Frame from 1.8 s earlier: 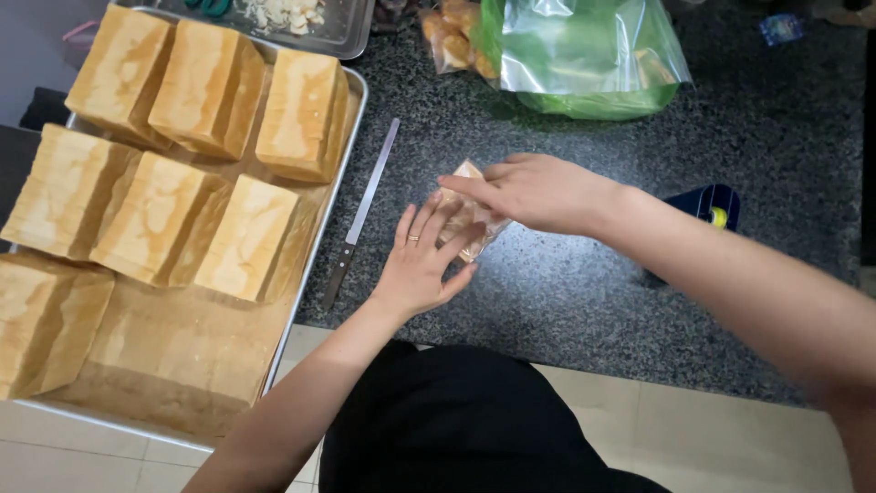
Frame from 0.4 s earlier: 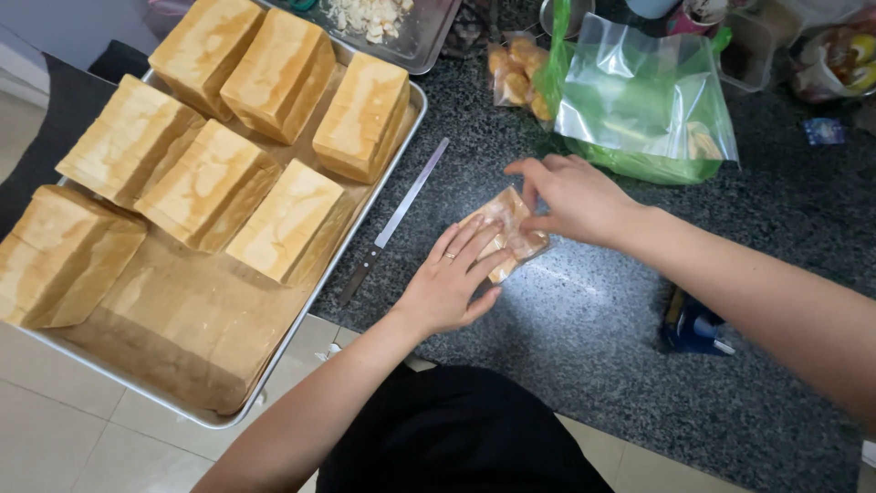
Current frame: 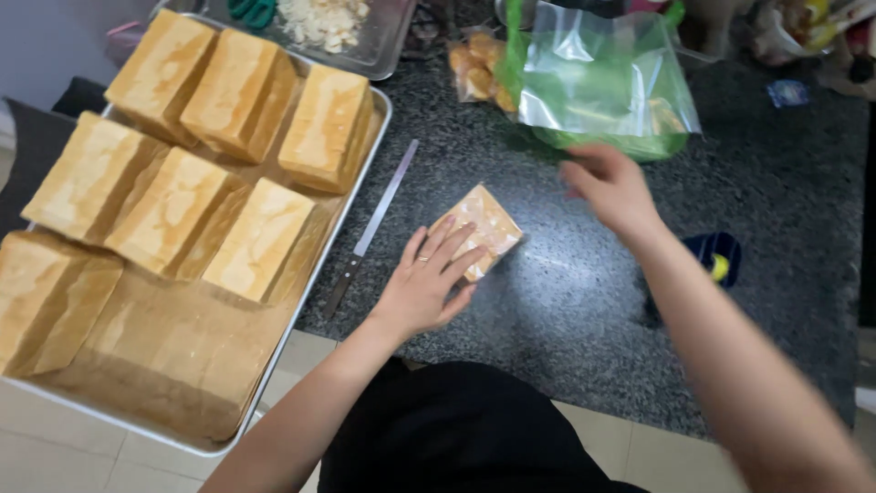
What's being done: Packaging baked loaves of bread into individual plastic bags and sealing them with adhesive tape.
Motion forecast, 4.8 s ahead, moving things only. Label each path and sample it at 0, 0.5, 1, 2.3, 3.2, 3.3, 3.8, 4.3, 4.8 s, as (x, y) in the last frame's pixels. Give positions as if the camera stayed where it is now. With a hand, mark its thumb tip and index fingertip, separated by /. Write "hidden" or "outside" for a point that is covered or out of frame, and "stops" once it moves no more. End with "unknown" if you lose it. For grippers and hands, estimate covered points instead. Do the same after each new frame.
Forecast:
bread loaf wrapped in clear plastic: (476, 233) (480, 233) (482, 238) (477, 239) (478, 232) (480, 231) (480, 233) (477, 244) (560, 295)
left hand: (473, 287)/(486, 247) (477, 289)/(491, 252) (481, 287)/(491, 251) (478, 293)/(486, 259) (477, 285)/(479, 255) (477, 284)/(486, 248) (477, 285)/(493, 245) (488, 297)/(440, 223) (515, 266)/(526, 260)
right hand: (565, 170)/(568, 151) (740, 310)/(721, 310) (723, 300)/(722, 319) (512, 245)/(545, 197) (543, 224)/(546, 234) (554, 212)/(551, 227) (598, 223)/(545, 240) (595, 310)/(592, 313) (655, 419)/(665, 369)

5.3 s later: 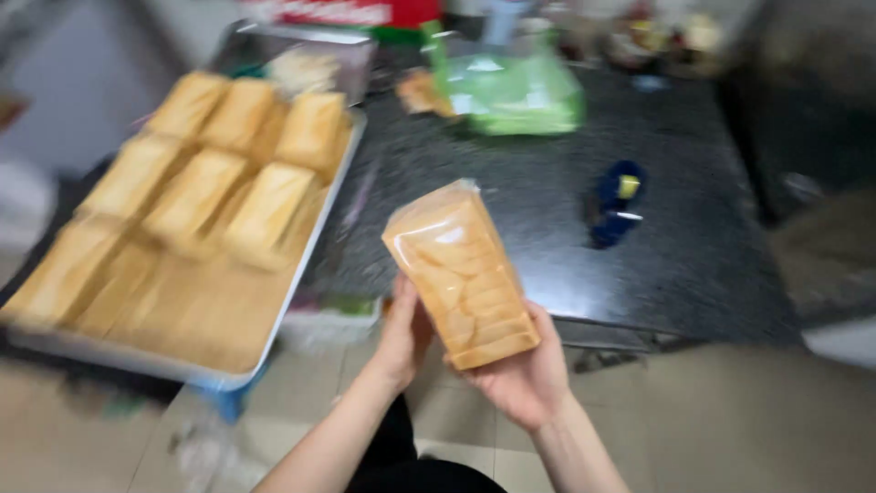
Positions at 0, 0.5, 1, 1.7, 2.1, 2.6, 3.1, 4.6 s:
bread loaf wrapped in clear plastic: (460, 277) (317, 395) (202, 315) (218, 297) (218, 297) (218, 297) (218, 297) hidden
golden bread loaf: (75, 278) (75, 278) (75, 278) (78, 293) (51, 275) (309, 203) (498, 225) (501, 202)
stack of clear plastic bags: (504, 85) (504, 85) (504, 85) (504, 85) (504, 85) (504, 85) (504, 85) (508, 59)
left hand: (410, 286)/(425, 262) (249, 381)/(300, 357) (156, 280)/(190, 285) outside/(9, 332) outside/(43, 316) (253, 222)/(282, 223) (463, 223)/(476, 235) (503, 82)/(497, 76)
right hand: (523, 302)/(473, 289) (372, 400)/(381, 355) (148, 327)/(236, 297) (92, 266)/(108, 234) outside (319, 193)/(314, 188) (516, 217)/(519, 210) (534, 97)/(538, 92)

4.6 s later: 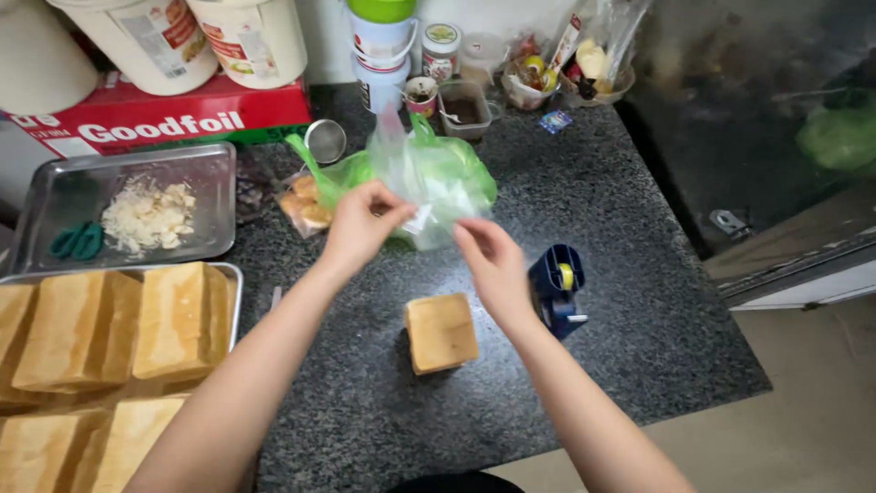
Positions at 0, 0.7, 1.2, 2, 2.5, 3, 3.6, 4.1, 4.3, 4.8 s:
clear plastic bag: (427, 192) (594, 212) (621, 274) (699, 276) (583, 261) (436, 287) (395, 317) (448, 371) (423, 395) (462, 430)
stack of clear plastic bags: (408, 171) (417, 172) (381, 199) (393, 197) (424, 263) stops
left hand: (411, 215)/(401, 208) (346, 163)/(349, 159) (363, 218)/(336, 188) (334, 167)/(325, 160) (478, 259)/(488, 256) (433, 264)/(432, 261) (376, 278)/(377, 241) (323, 231)/(320, 279) (374, 283)/(377, 285) (385, 360)/(399, 366)
right hand: (456, 237)/(458, 224) (661, 258)/(648, 262) (636, 277)/(628, 277) (759, 312)/(745, 306) (544, 294)/(541, 286) (481, 268)/(523, 195) (430, 244)/(418, 235) (515, 197)/(523, 248) (500, 256)/(497, 279) (493, 359)/(502, 373)

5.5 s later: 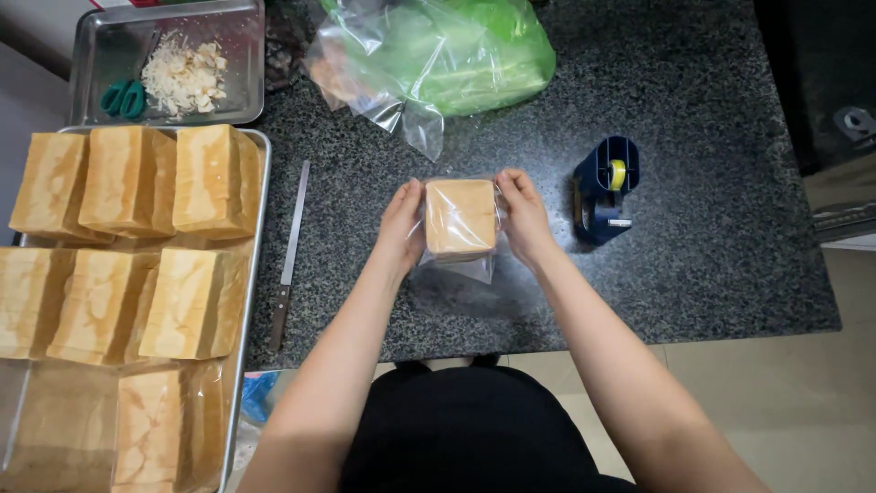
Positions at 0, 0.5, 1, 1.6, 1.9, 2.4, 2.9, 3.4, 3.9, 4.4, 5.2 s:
golden bread loaf: (460, 218) (460, 218) (460, 218) (461, 220) (463, 204) (456, 198) (469, 198) (430, 228) (389, 204) (435, 204) (445, 226)
clear plastic bag: (463, 253) (469, 267) (472, 255) (458, 238) (463, 213) (449, 185) (467, 196) (429, 225) (395, 200) (435, 190) (448, 214)
left hand: (414, 180)/(422, 188) (427, 198)/(436, 222) (430, 219)/(433, 228) (436, 218)/(422, 193) (425, 202)/(435, 197) (448, 280)/(425, 242) (418, 199)/(419, 212) (409, 199)/(402, 218) (349, 169)/(344, 188) (362, 149)/(367, 169) (403, 231)/(405, 228)
right hand: (504, 171)/(500, 177) (493, 189)/(478, 203) (489, 206)/(489, 210) (493, 216)/(488, 199) (497, 177)/(489, 191) (485, 270)/(490, 223) (504, 179)/(510, 182) (490, 195)/(523, 168) (445, 211)/(459, 221) (490, 174)/(506, 199) (476, 169)/(490, 173)

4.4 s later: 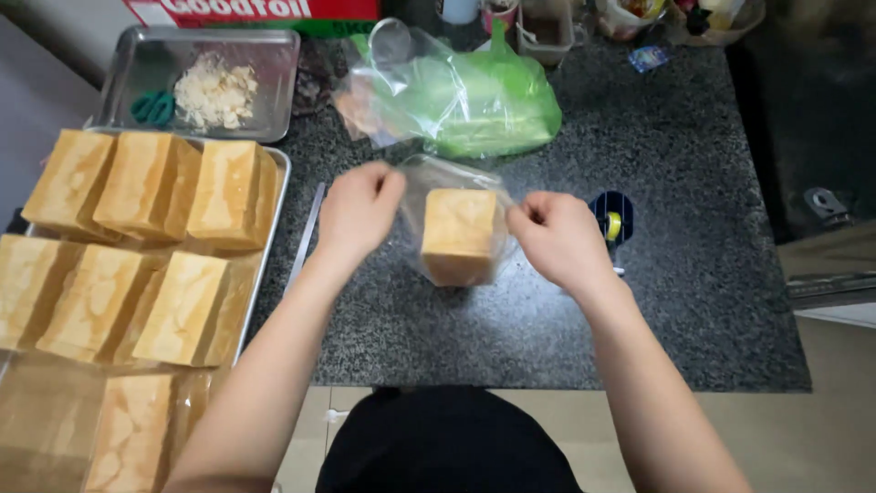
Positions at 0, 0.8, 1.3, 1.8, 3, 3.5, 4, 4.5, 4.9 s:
golden bread loaf: (458, 236) (463, 257) (460, 247) (460, 247) (469, 251) (472, 252) (473, 255) (476, 254) (480, 242)
clear plastic bag: (456, 223) (465, 247) (469, 235) (467, 238) (470, 238) (472, 240) (472, 254) (476, 254) (481, 242)
left hand: (396, 179)/(395, 198) (423, 258)/(425, 255) (412, 248)/(395, 227) (405, 264)/(405, 267) (466, 279)/(457, 236) (458, 300)/(479, 263) (473, 296)/(489, 269) (466, 288)/(483, 247) (488, 275)/(501, 251)
right hand: (509, 215)/(521, 238) (496, 209)/(507, 213) (560, 258)/(566, 220) (516, 275)/(520, 268) (466, 279)/(460, 245) (477, 226)/(478, 166) (471, 245)/(457, 229) (495, 306)/(479, 272) (633, 256)/(637, 274)

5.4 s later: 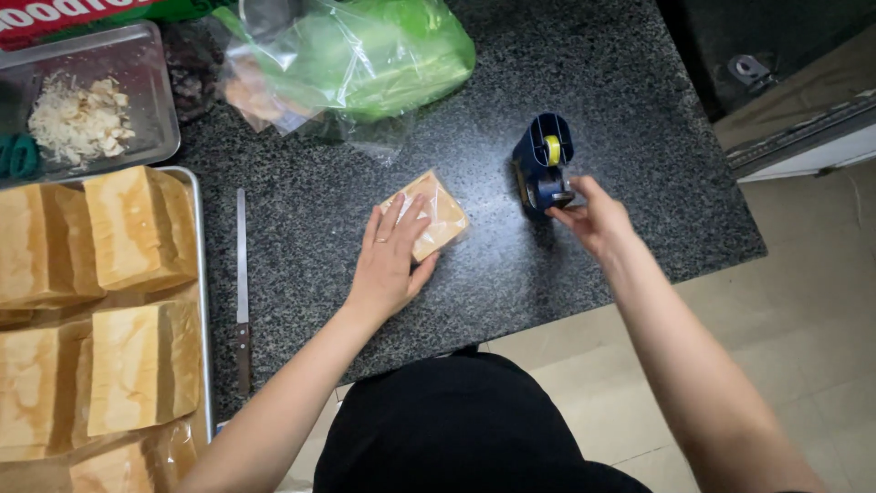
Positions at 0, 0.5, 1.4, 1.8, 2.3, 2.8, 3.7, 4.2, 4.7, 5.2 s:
golden bread loaf: (424, 216) (426, 217) (419, 223) (419, 223) (417, 223) (430, 208) (410, 246) (429, 240) (417, 239) (422, 240)
clear plastic bag: (424, 216) (426, 217) (419, 223) (419, 223) (417, 223) (431, 208) (410, 246) (429, 240) stops
left hand: (438, 254)/(430, 217) (438, 255)/(438, 227) (432, 262)/(420, 232) (431, 265)/(440, 244) (429, 272)/(441, 252) (455, 239)/(414, 135) (385, 287)/(353, 245) (311, 262)/(309, 252) (399, 242)/(378, 225) (408, 243)/(376, 212)
right hand: (575, 175)/(582, 188) (548, 231)/(544, 228) (451, 249)/(479, 231) (454, 266)/(477, 244) (489, 265)/(501, 252) (491, 275)/(488, 283) (455, 233)/(460, 217) (495, 210)/(501, 198) (447, 224)/(449, 210) (479, 230)/(473, 220)

